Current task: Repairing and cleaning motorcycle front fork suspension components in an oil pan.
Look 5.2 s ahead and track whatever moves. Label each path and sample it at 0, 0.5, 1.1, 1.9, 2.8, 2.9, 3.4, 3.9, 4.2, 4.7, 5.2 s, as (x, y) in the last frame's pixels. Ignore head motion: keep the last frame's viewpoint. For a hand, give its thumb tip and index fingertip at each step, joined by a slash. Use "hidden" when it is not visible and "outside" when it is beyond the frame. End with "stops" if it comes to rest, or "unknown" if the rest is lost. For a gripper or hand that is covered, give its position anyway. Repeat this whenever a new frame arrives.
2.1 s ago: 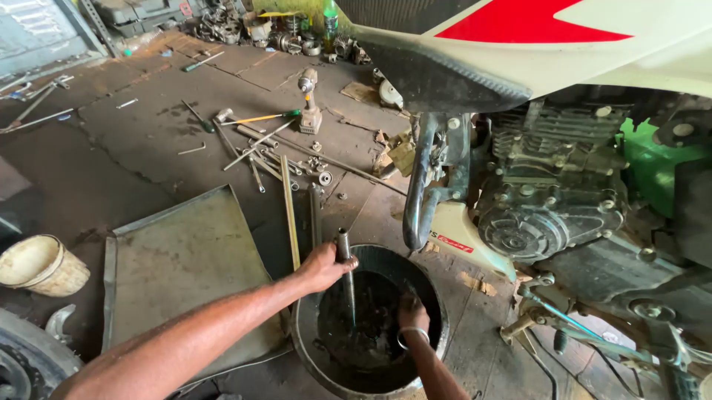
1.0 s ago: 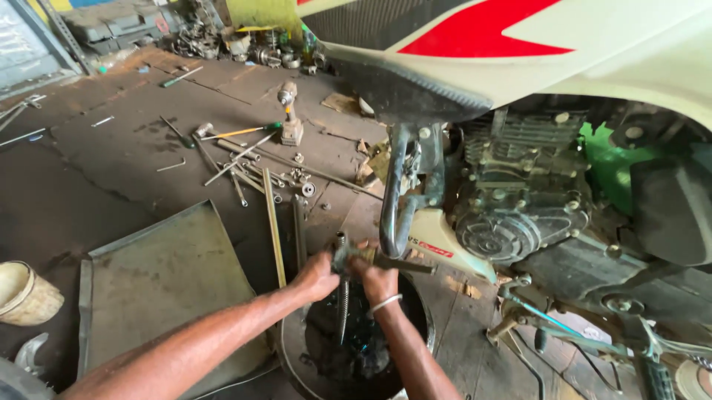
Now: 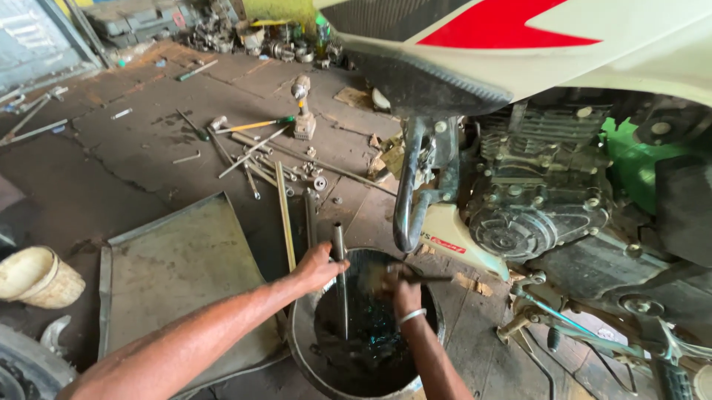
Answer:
long coil fork spring: (342, 282) (346, 285) (342, 279) (353, 291) (335, 281) (337, 279) (344, 239) (350, 277) (351, 276) (361, 337) (369, 339)
dark-handled cleaning brush: (412, 279) (386, 279) (399, 306) (401, 254) (402, 286) (399, 274) (391, 297) (408, 305) (381, 292) (406, 311) (402, 313)
left hand: (347, 264)/(339, 260) (335, 275)/(336, 267) (349, 274)/(340, 268) (346, 280)/(348, 273) (344, 269)/(332, 263) (343, 268)/(335, 260) (342, 226)/(336, 211) (347, 277)/(352, 266) (355, 276)/(356, 265) (368, 382)/(370, 376) (372, 384)/(379, 382)
right hand: (389, 276)/(390, 271) (360, 273)/(363, 267) (384, 306)/(391, 307) (367, 249)/(372, 240) (387, 281)/(386, 285) (377, 264)/(375, 265) (371, 295)/(372, 290) (389, 301)/(387, 298) (365, 285)/(360, 287) (388, 312)/(386, 310) (383, 321)/(386, 321)

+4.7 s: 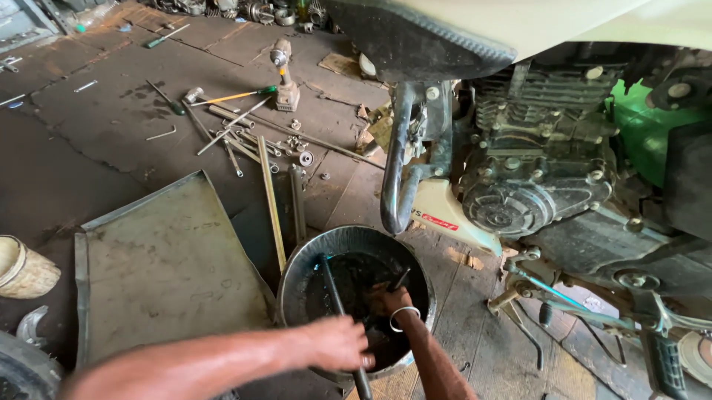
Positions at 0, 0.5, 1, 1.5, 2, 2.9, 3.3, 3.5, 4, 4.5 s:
dark-handled cleaning brush: (393, 288) (389, 290) (392, 287) (390, 284) (401, 270) (383, 272) (381, 272) (383, 272) (379, 275) (387, 292)
metal damper rod with short spring: hidden hidden hidden hidden (356, 293) (357, 312) (353, 302) (353, 295) (354, 307) (343, 295)
left hand: (354, 363)/(356, 357) (359, 363)/(366, 360) (361, 297)/(358, 298) (359, 286)/(351, 280) (357, 288)/(361, 288) (358, 292)/(361, 309) (346, 297)/(360, 303) (343, 297)/(353, 303) (357, 296)/(359, 306) (344, 287)/(350, 290)
right hand: (374, 290)/(373, 287) (370, 298)/(373, 298) (374, 290)/(380, 288) (375, 289)/(386, 289) (386, 273)/(384, 265) (367, 270)/(370, 265) (357, 285)/(358, 280) (371, 272)/(375, 267) (366, 276)/(365, 270) (378, 303)/(392, 302)

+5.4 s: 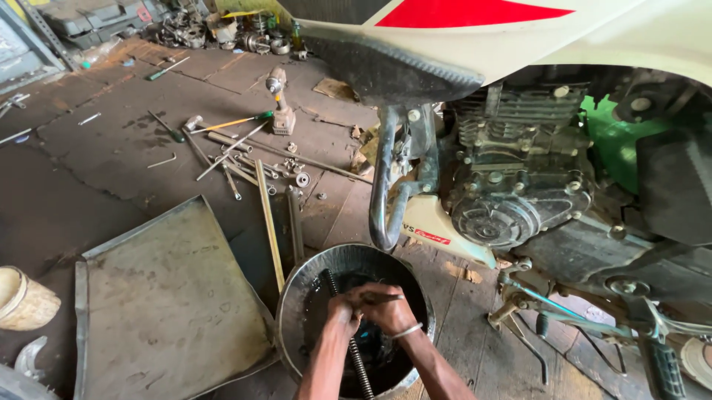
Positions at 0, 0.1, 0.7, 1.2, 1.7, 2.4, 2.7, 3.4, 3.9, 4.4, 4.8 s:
dark-handled cleaning brush: (374, 298) (368, 299) (398, 300) (402, 282) (375, 303) (379, 320) (413, 297) (410, 305) (418, 304) (426, 304) (425, 311)
metal damper rod with short spring: (353, 309) (351, 309) (351, 306) (349, 297) (356, 300) (365, 304) (359, 294) (361, 286) (355, 289) stops
left hand: (351, 293)/(359, 290) (349, 290)/(359, 287) (347, 294)/(350, 294) (346, 280)/(346, 286) (355, 278)/(360, 286) (363, 287)/(369, 284) (368, 295)/(371, 284) (364, 292)/(368, 286) (359, 285)/(365, 285) (359, 287)/(361, 284) (364, 281)/(364, 280)
right hand: (361, 307)/(355, 295) (360, 305)/(356, 298) (384, 292)/(389, 293) (382, 292)/(386, 286) (371, 298)/(364, 287) (375, 310)/(368, 298) (388, 297)/(390, 291) (388, 306)/(389, 296) (396, 303)/(400, 293) (398, 301)/(403, 293) (395, 305)/(399, 298)

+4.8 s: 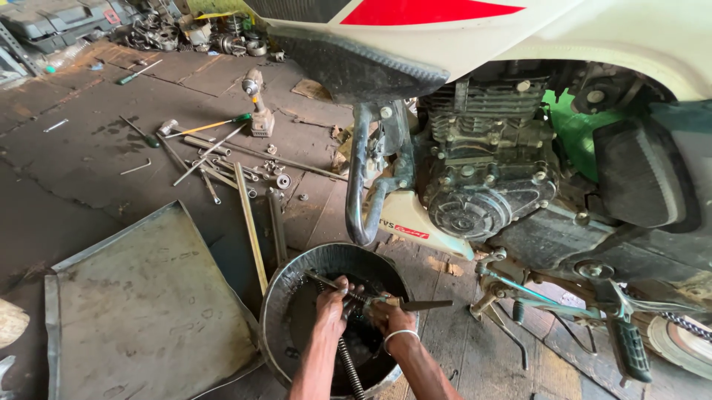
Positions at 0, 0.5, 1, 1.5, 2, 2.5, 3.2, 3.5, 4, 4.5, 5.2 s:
dark-handled cleaning brush: (407, 307) (400, 308) (395, 299) (376, 308) (361, 306) (372, 282) (382, 277) (365, 303) (355, 279) (368, 296) (370, 297)
metal damper rod with short spring: (339, 288) (336, 287) (327, 285) (329, 294) (316, 318) (316, 293) (328, 303) (310, 317) (328, 313) hidden hidden
left hand: (347, 280)/(347, 279) (345, 280)/(342, 274) (334, 282)/(327, 278) (325, 280)/(327, 283) (325, 328)/(318, 327) (314, 299)/(317, 292) (329, 304)/(329, 310) (309, 312)/(314, 317) (327, 293)/(334, 309) (312, 321)/(311, 318) (328, 306)/(317, 297)
right hand: (378, 302)/(382, 295) (373, 303)/(374, 304) (374, 291)/(371, 288) (359, 314)/(355, 309) (349, 330)/(359, 327) (356, 296)/(358, 289) (368, 285)/(373, 278) (355, 321)/(365, 313) (338, 295)/(340, 283) (356, 317)/(371, 311) (362, 313)/(372, 308)

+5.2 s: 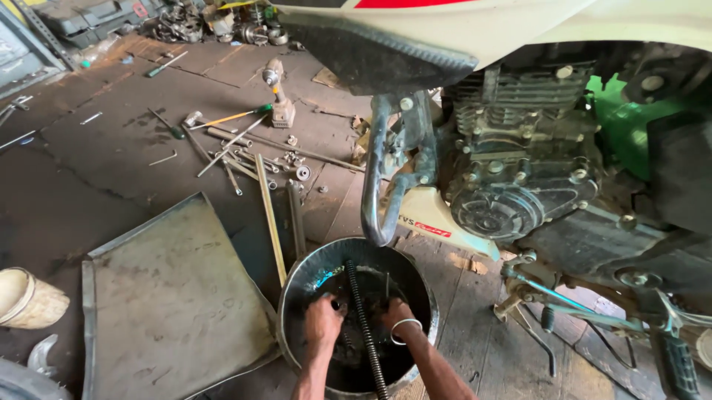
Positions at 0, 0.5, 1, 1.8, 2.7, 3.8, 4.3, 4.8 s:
dark-handled cleaning brush: (387, 298) (368, 290) (381, 286) (385, 285) (389, 290) (383, 313) (364, 308) (364, 308)
metal damper rod with short spring: (335, 307) (350, 310) (354, 313) (357, 317) (341, 317) (344, 313) (338, 315) (336, 305)
left hand: (344, 306)/(334, 296) (339, 285)/(362, 290) (343, 286)/(357, 310) (346, 290)/(364, 309) (340, 301)/(338, 301) (341, 302)/(341, 302) (330, 299)/(328, 298) (340, 295)/(322, 294)
right hand: (379, 314)/(390, 309) (352, 310)/(351, 294) (367, 292)/(368, 284) (371, 292)/(371, 282) (367, 304)/(367, 296) (383, 317)/(383, 308) (353, 315)/(350, 303) (359, 307)/(356, 301)

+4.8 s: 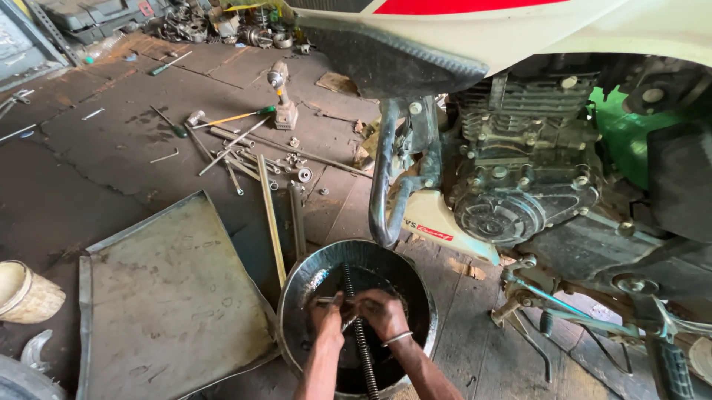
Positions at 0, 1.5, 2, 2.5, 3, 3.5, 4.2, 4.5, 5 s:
dark-handled cleaning brush: (365, 307) (386, 290) (400, 295) (398, 303) (399, 307) (379, 298) (396, 297) stops
metal damper rod with short spring: (337, 304) (358, 323) hidden hidden hidden hidden hidden hidden hidden
small dark cylindrical fork cap: hidden hidden hidden hidden (366, 300) (364, 316) (360, 304) (372, 309) (376, 307)
left hand: (341, 295)/(323, 294) (356, 300)/(361, 322) (357, 313)/(358, 294) (376, 314)/(371, 305) (368, 311)/(368, 290) (359, 299)/(369, 301) (360, 301)/(365, 301) (380, 309)/(375, 290) (376, 315)/(375, 292)
right hand: (360, 306)/(357, 300) (372, 298)/(371, 290) (391, 303)/(399, 305) (389, 307)/(392, 304) (388, 306)/(397, 314) (369, 300)/(368, 292) (383, 300)/(382, 294) (382, 298)/(378, 291) (388, 297)/(377, 299)

